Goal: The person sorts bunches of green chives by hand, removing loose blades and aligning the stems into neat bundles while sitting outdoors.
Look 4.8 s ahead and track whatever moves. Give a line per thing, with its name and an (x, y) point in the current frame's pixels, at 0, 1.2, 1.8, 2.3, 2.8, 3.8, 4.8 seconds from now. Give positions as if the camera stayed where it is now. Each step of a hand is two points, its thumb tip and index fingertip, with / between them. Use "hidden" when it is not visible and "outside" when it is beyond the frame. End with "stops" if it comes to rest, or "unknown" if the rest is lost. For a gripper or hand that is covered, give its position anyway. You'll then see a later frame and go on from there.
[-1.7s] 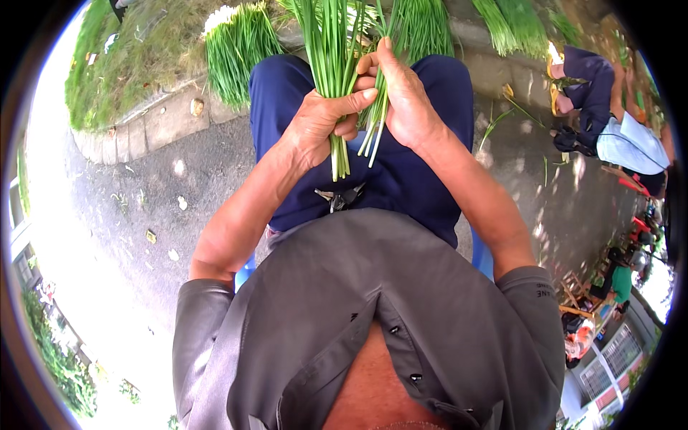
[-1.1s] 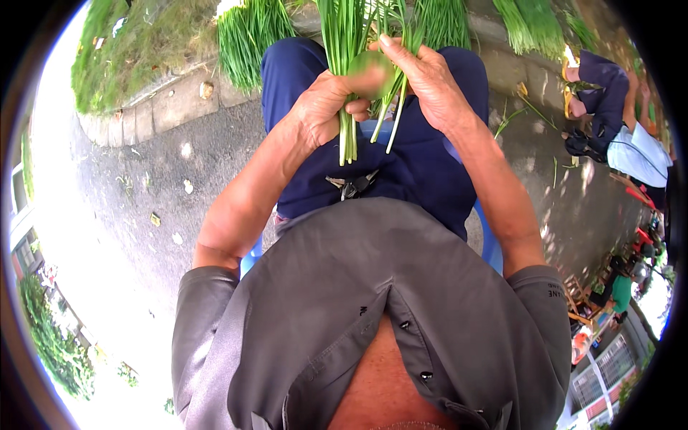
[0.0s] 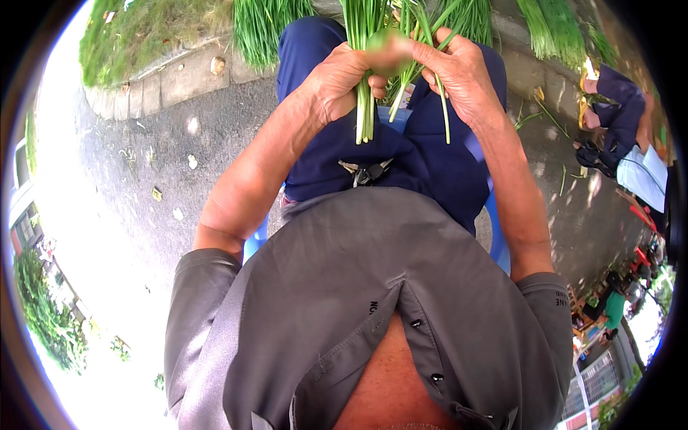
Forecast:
bunch of green chives: (365, 43) (320, 17) (306, 16) (344, 14) (360, 17) (345, 16) (363, 23)
left hand: (400, 50)/(402, 52) (351, 13)/(359, 15) (339, 11)/(344, 13) (374, 18)/(385, 18) (394, 33)/(404, 36) (374, 16)/(386, 20) (397, 53)/(396, 56)
right hand: (411, 41)/(410, 47) (351, 108)/(374, 82) (410, 48)/(421, 59) (404, 42)/(391, 53) (394, 57)/(393, 69) (381, 74)/(384, 86) (408, 47)/(409, 55)

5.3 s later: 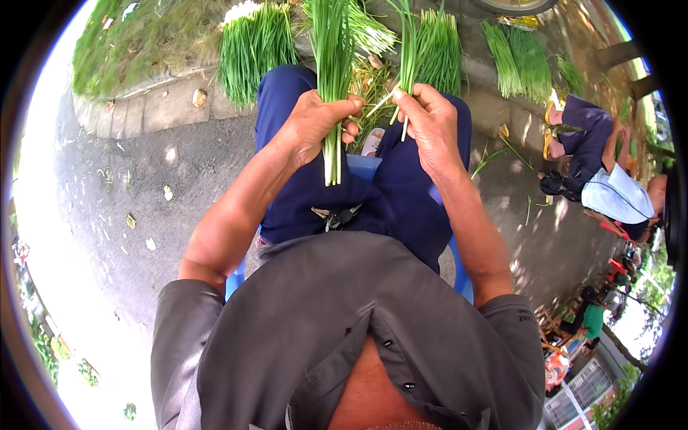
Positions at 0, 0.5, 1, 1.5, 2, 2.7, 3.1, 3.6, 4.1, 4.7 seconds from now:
bunch of green chives: (332, 75) (329, 70) (332, 72) (331, 75) (315, 67) (320, 66) (327, 72) (313, 67) stops
left hand: (359, 103)/(361, 106) (362, 99)/(360, 103) (360, 90)/(367, 95) (359, 87)/(370, 87) (345, 77)/(352, 78) (343, 69)/(351, 80) (358, 82)/(362, 89) (339, 71)/(354, 80) (332, 66)/(348, 68) (333, 66)/(345, 74)
right hand: (398, 93)/(396, 98) (424, 83)/(421, 87) (369, 128)/(364, 130) (361, 132)/(356, 134) (368, 118)/(369, 126) (380, 110)/(378, 111) (371, 118)/(371, 121) (376, 111)/(371, 116) (358, 134)/(359, 138) (367, 119)/(361, 128)

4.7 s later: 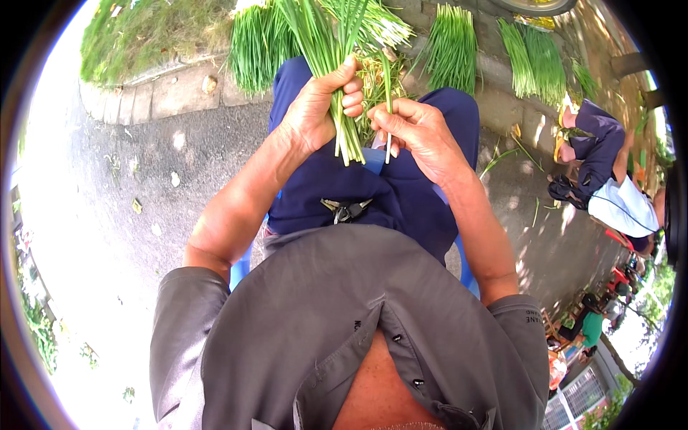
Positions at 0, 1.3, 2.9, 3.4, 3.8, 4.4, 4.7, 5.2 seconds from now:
bunch of green chives: (329, 62) (309, 48) (432, 72) (424, 71) (416, 74) (422, 78) stops
left hand: (349, 58)/(360, 66) (325, 44)/(344, 54) (397, 126)/(387, 142) (387, 118)/(375, 137) (385, 122)/(374, 138) (386, 128)/(374, 141) stops
right hand: (382, 114)/(374, 122) (366, 144)/(374, 147) (461, 75)/(451, 61) (512, 71)/(517, 59) (530, 76)/(539, 70) (536, 78)/(560, 81) (534, 79)/(560, 81) (531, 79)/(543, 74)

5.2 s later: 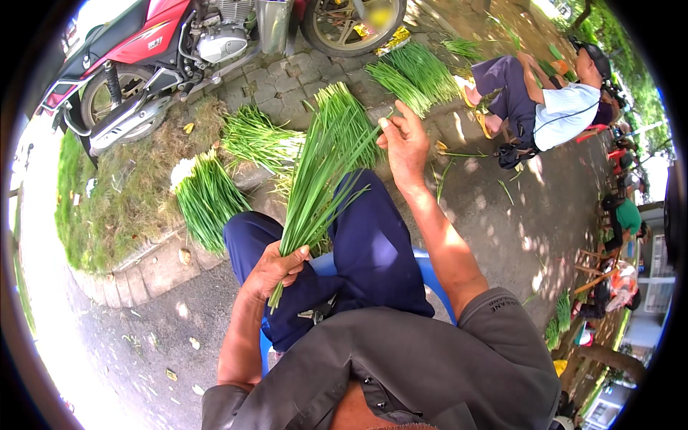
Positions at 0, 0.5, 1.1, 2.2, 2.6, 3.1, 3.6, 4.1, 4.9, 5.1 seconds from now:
bunch of green chives: (312, 193) (300, 193) (256, 196) (284, 219) (313, 213) (287, 216) (229, 210) (235, 208) stops
left hand: (308, 248)/(306, 257) (301, 243)/(298, 254) (270, 224)/(271, 237) (281, 229)/(307, 246) (300, 227)/(330, 235) (292, 226)/(308, 223) (238, 208)/(251, 200) (241, 210)/(256, 198) (249, 210)/(257, 203) (253, 210)/(260, 203)
right hand: (384, 121)/(392, 106) (394, 118)/(387, 117) (399, 118)/(394, 116) (300, 216)/(295, 231) (300, 202)/(303, 212) (298, 204)/(299, 212) (297, 269)/(285, 241) (295, 258)/(292, 240) (295, 242)/(293, 237) (294, 244)/(293, 238)

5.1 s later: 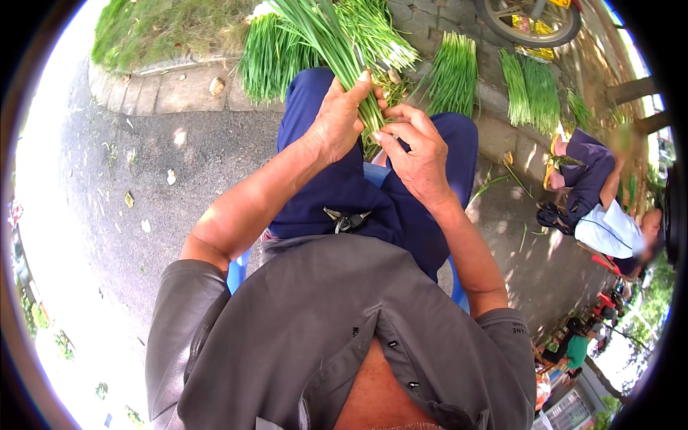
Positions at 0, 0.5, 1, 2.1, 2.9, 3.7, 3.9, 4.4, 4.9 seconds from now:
bunch of green chives: (344, 59) (337, 58) (331, 55) (402, 79) (479, 130) (437, 124) (424, 104) (350, 57) (349, 60)
left hand: (365, 73)/(371, 73) (356, 67)/(365, 69) (348, 61)/(361, 64) (400, 114)/(413, 123) (400, 117)/(392, 129) (418, 138)/(422, 169) (410, 120)/(417, 148) (362, 69)/(380, 84) (365, 71)/(383, 82)
right hand: (382, 135)/(387, 128) (385, 138)/(388, 131) (388, 133)/(394, 124) (430, 111)/(404, 102) (500, 101)/(491, 109) (434, 100)/(423, 111) (429, 100)/(428, 102) (373, 146)/(389, 117) (385, 141)/(383, 116)

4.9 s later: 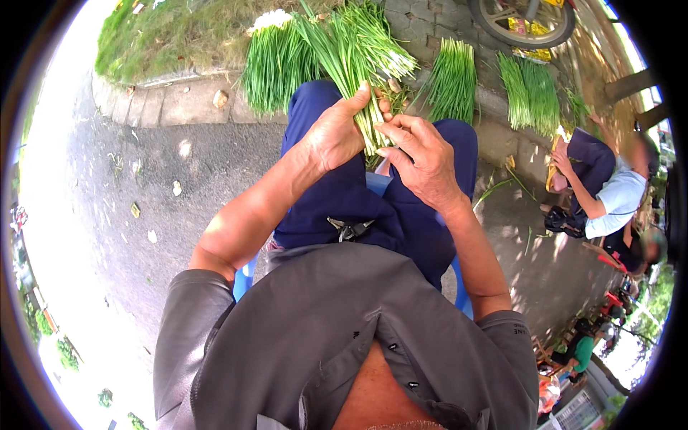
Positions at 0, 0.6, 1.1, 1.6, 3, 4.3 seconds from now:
bunch of green chives: (348, 73) (347, 83) (351, 85) (348, 83) (415, 152) (416, 132)
left hand: (364, 84)/(381, 94) (364, 92)/(376, 96) (362, 87)/(379, 91) (360, 84)/(378, 87) (411, 160)/(411, 176) (409, 115)/(412, 103)
right hand: (385, 152)/(383, 128) (392, 145)/(390, 130) (393, 146)/(395, 135) (377, 158)/(393, 128) (428, 142)/(430, 137) (405, 133)/(411, 132)

